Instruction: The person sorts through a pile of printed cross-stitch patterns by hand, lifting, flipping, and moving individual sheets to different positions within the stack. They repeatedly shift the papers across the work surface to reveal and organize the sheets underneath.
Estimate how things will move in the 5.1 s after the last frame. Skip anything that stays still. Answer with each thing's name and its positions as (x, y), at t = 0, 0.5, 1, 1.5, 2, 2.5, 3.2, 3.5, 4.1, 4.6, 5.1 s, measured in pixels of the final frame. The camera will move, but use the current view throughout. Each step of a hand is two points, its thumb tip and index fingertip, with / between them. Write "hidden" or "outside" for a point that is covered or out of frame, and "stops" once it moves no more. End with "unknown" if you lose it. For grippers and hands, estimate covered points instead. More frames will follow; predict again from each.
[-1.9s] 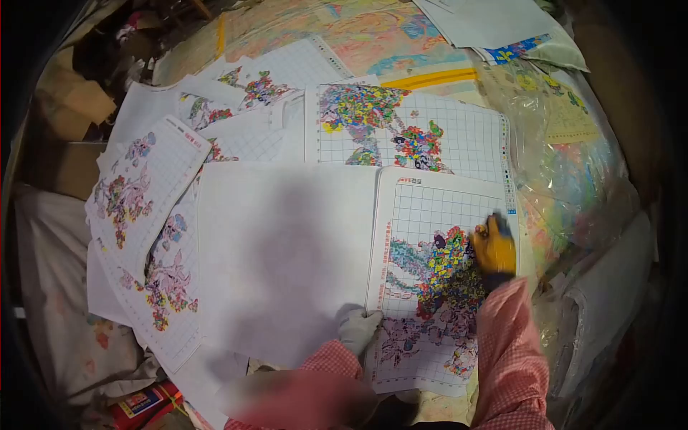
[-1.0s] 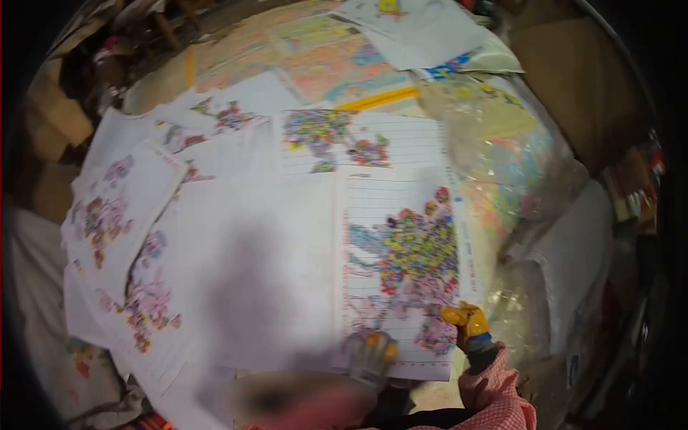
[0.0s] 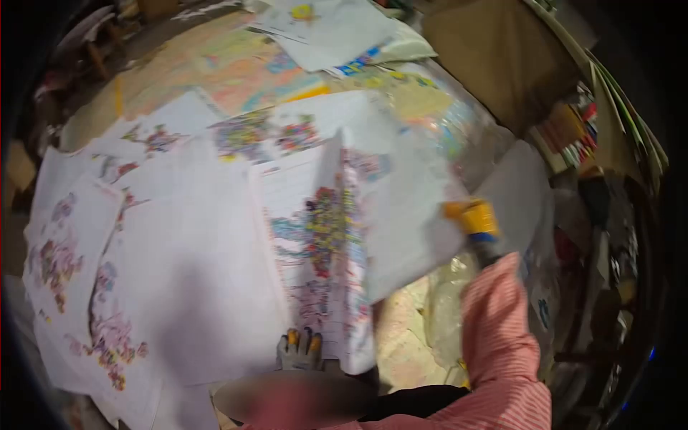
floral cross-stitch pattern sheet: (253, 269) (239, 351) (239, 351) (239, 351) (239, 351) (239, 351) hidden hidden hidden hidden hidden
floral cross-stitch pattern sheet: (365, 172) (212, 49) (203, 246) (201, 253) (244, 188) (283, 313) (249, 264) (251, 268) (246, 270) stops
left hand: (323, 360)/(317, 338) (279, 308)/(261, 278) (134, 352)/(136, 341) (193, 363)/(189, 356) (119, 346)/(116, 339) (143, 370)/(140, 364) (218, 314)/(213, 309) (276, 297)/(278, 293) (257, 288)/(254, 293) (261, 290)/(255, 294) (201, 354)/(177, 346)
right hand: (454, 200)/(463, 198) (294, 20)/(313, 1) (222, 365)/(226, 351) (292, 267)/(276, 250) (520, 42)/(527, 46) (529, 207)/(538, 204) (385, 237)/(395, 231) (269, 264)/(276, 268) (326, 203)/(335, 183) (372, 326)/(374, 301) (362, 267)/(369, 261)

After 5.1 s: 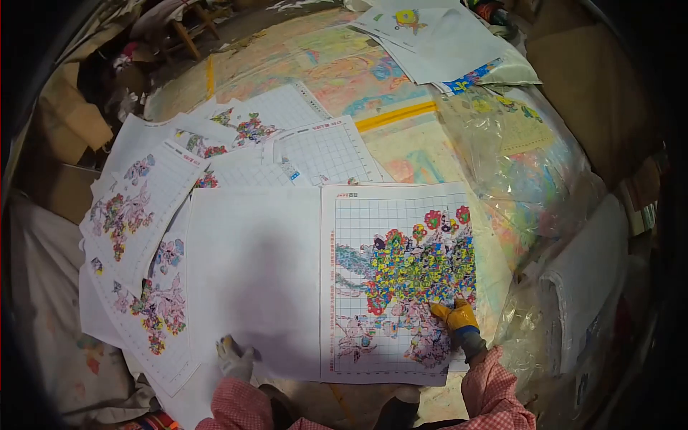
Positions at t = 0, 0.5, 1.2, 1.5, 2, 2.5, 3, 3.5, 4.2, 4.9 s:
floral cross-stitch pattern sheet: (323, 282) (344, 280) (340, 274) (299, 259) stops
floral cross-stitch pattern sheet: (134, 206) (134, 206) (134, 206) (134, 206) (134, 206) (138, 209) (129, 244) (170, 295) (164, 216) (299, 249)
left hand: (251, 347)/(229, 333) (288, 361)/(262, 348) (364, 209)/(357, 201) (342, 195)/(338, 182) (149, 302)/(130, 285) (124, 280)/(127, 278) (166, 331)/(163, 329) (142, 362)/(136, 355) unknown
right hand: (439, 304)/(447, 299) (474, 294)/(485, 296) (369, 249)/(376, 233) (371, 249)/(375, 232) (375, 248)/(381, 240) (319, 353)/(331, 334) (310, 345)/(326, 335) (214, 300)/(197, 290) (203, 394)/(196, 370) (336, 348)/(336, 323)

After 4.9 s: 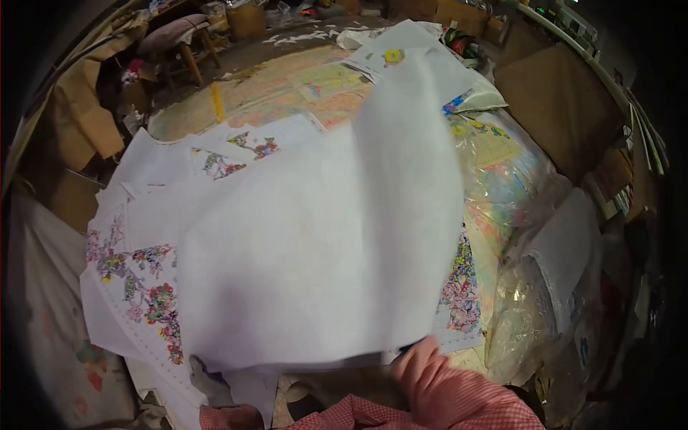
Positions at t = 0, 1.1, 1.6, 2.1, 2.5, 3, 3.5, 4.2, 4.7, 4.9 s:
floral cross-stitch pattern sheet: (328, 247) (273, 277) (322, 272) (342, 288) (335, 282) (338, 280) (337, 285) (335, 289) (333, 286) (334, 278)
left hand: (190, 357)/(193, 346) (235, 370)/(221, 363) (167, 356)/(178, 342) (190, 355)/(175, 348) (207, 335)/(193, 325) (338, 288)/(332, 295) (356, 306)/(347, 316) (347, 300)/(341, 309) (259, 374)/(262, 376) (261, 367)/(264, 373)
right hand: (369, 327)/(366, 306) (278, 288)/(301, 285) (490, 281)/(491, 267) (523, 319)/(533, 316) (516, 289)/(523, 284) (356, 336)/(356, 329) (409, 266)/(412, 243) (442, 367)/(439, 350) (430, 293)/(439, 287) (453, 290)/(460, 294)

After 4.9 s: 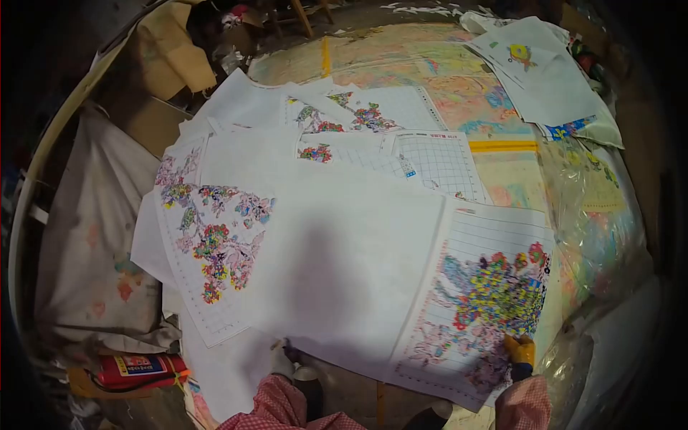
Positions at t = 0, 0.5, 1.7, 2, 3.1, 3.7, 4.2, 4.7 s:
floral cross-stitch pattern sheet: (398, 274) (395, 266) (491, 227) stops
floral cross-stitch pattern sheet: (220, 247) (220, 247) (222, 250) (221, 250) (228, 187) (270, 231) (276, 201) (391, 233)
left hand: (285, 336)/(285, 342) (286, 320)/(275, 314) (243, 336)/(248, 333) (239, 321)/(249, 322) (138, 250)/(128, 164) (252, 339)/(237, 315) (353, 252)/(368, 260) (287, 214)/(273, 206)
right hand: (506, 338)/(511, 345) (533, 332)/(553, 319) (376, 287)/(384, 264) (387, 324)/(400, 300) (372, 303)/(372, 267) (462, 109)/(475, 115) (484, 221)/(479, 214) (517, 363)/(512, 344)

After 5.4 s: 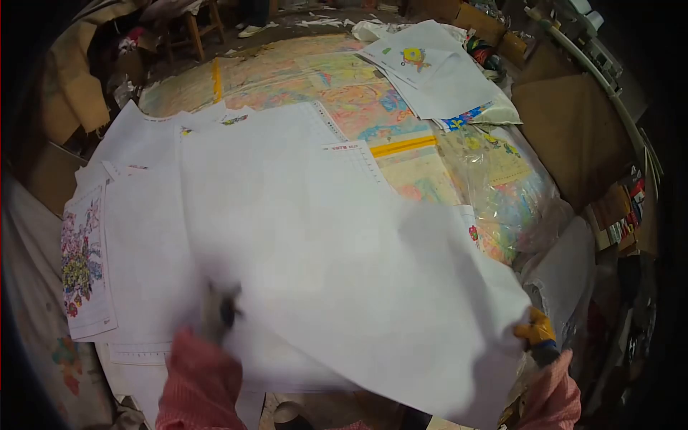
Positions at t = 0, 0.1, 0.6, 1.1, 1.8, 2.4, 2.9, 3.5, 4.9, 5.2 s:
floral cross-stitch pattern sheet: (344, 263) (350, 281) (345, 317) (357, 310) (382, 275) (344, 307) (337, 285) (334, 279) (314, 320) (296, 318)
left hand: (230, 287)/(228, 283) (246, 341)/(232, 323) (136, 341)/(129, 331) (253, 395)/(249, 387) (369, 302)/(377, 308) (341, 336)/(339, 338) (311, 332)/(301, 336) (329, 339)/(316, 347) (198, 386)/(196, 386) (195, 380)/(200, 381)
right hand: (513, 327)/(521, 312) (525, 345)/(535, 332) (517, 325)/(524, 310) (512, 303)/(517, 290) (418, 313)/(424, 275) (397, 319)/(403, 299) (384, 314)/(390, 298) (417, 263)/(427, 251) (414, 341)/(437, 336) (414, 342)/(425, 344)

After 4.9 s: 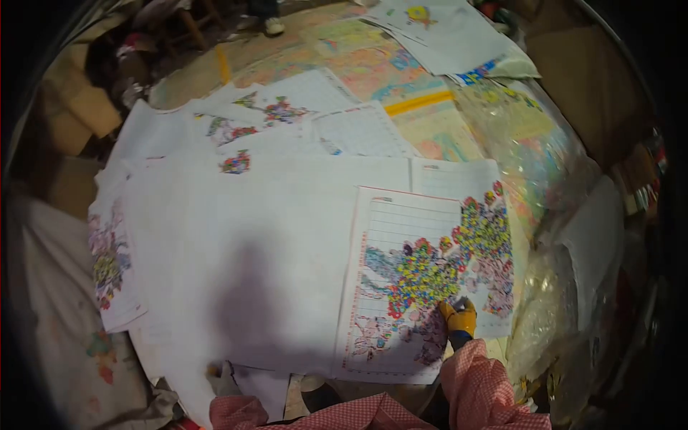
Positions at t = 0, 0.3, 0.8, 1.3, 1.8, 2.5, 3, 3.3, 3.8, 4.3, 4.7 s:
floral cross-stitch pattern sheet: (328, 279) (312, 280) (357, 252) (292, 267) stops
floral cross-stitch pattern sheet: (145, 236) (145, 236) (145, 236) (145, 236) (143, 255) (131, 276) (185, 340) (167, 292) (229, 269) (244, 266) (243, 273)
left hand: (225, 359)/(224, 359) (225, 354)/(230, 355) (307, 344)/(309, 349) (193, 330)/(204, 331) (160, 314)/(140, 314) (190, 359)/(156, 338) (155, 406)/(149, 402) (94, 319)/(90, 309) (254, 328)/(247, 320) (228, 376)/(243, 375) (230, 385)/(243, 386)
right hand: (442, 303)/(465, 299) (441, 305)/(452, 307) (507, 257)/(515, 258) (361, 321)/(355, 280) (363, 324)/(358, 278) (364, 321)/(356, 281) (362, 324)/(370, 305) (362, 327)/(370, 308) (372, 277)/(400, 237) (372, 241)/(381, 232) (398, 281)/(414, 238)

